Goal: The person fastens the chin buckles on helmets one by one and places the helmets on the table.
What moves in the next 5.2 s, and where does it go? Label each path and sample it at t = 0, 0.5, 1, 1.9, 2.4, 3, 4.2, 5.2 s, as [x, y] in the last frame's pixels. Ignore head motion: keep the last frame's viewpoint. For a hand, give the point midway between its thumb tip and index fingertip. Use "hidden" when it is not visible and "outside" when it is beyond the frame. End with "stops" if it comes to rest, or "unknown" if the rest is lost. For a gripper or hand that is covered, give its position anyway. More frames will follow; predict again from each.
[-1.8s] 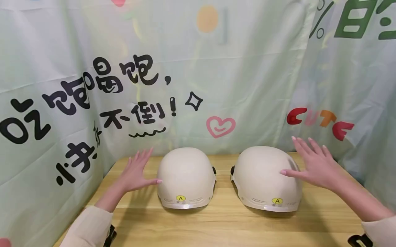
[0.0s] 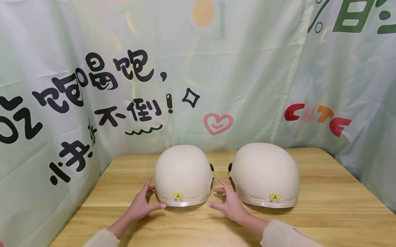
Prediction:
cream helmet with chin strap: [184, 176] [184, 176] [183, 176] [182, 175] [182, 175] [184, 168] [182, 161] [183, 173]
left hand: [159, 192] [161, 191] [162, 191] [160, 188] [159, 187] [159, 180] [156, 155] [165, 152]
right hand: [215, 192] [212, 187] [208, 185] [208, 184] [208, 182] [212, 177] [213, 153] [211, 160]

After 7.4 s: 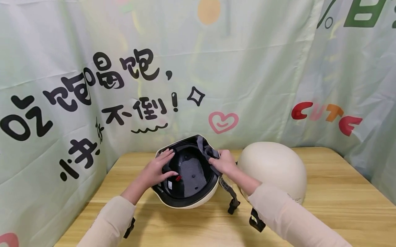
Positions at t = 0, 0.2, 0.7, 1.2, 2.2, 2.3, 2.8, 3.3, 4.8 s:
left hand: [177, 165] [181, 170] [184, 181] [185, 181] [188, 177] [187, 175] [185, 167] [183, 160] [183, 163]
right hand: [216, 162] [216, 159] [212, 157] [210, 157] [216, 159] [218, 160] [222, 163] [222, 166] [236, 209]

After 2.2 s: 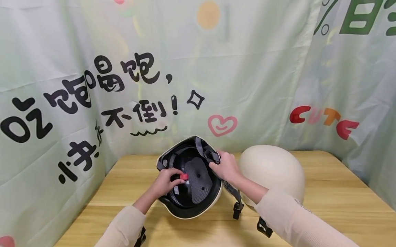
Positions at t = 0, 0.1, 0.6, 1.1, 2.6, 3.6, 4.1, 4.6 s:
left hand: [187, 179] [187, 178] [184, 170] [182, 163] [182, 166] stops
right hand: [216, 162] [217, 163] [221, 166] [222, 169] [235, 211] [238, 227] [242, 228] [246, 223]

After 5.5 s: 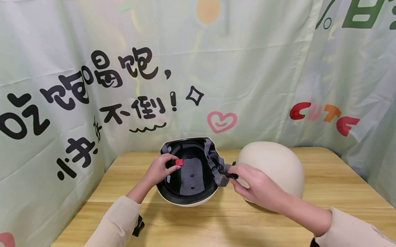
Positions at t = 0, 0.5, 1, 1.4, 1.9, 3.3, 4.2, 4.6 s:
right hand: [234, 179] [213, 161] [201, 158] [199, 160] [195, 161] [194, 164] [192, 166] [190, 166]

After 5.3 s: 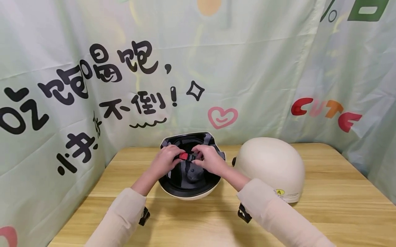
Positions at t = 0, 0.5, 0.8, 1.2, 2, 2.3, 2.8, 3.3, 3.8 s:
left hand: [187, 157] [181, 152] [165, 137] [157, 141] [166, 145] [165, 144] [166, 140] [164, 138] [171, 144]
right hand: [194, 157] [208, 143] [219, 134] [220, 142] [218, 144] [219, 148] [221, 148] [225, 143] [226, 141]

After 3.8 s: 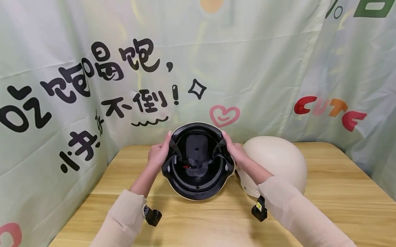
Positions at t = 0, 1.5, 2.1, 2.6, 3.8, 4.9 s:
cream helmet with chin strap: [198, 161] [191, 146] [192, 146] [189, 147] [190, 157] [191, 171]
left hand: [172, 143] [162, 143] [163, 144] [161, 147] [166, 157] [168, 178]
right hand: [228, 140] [221, 145] [223, 144] [219, 144] [218, 159] [220, 180]

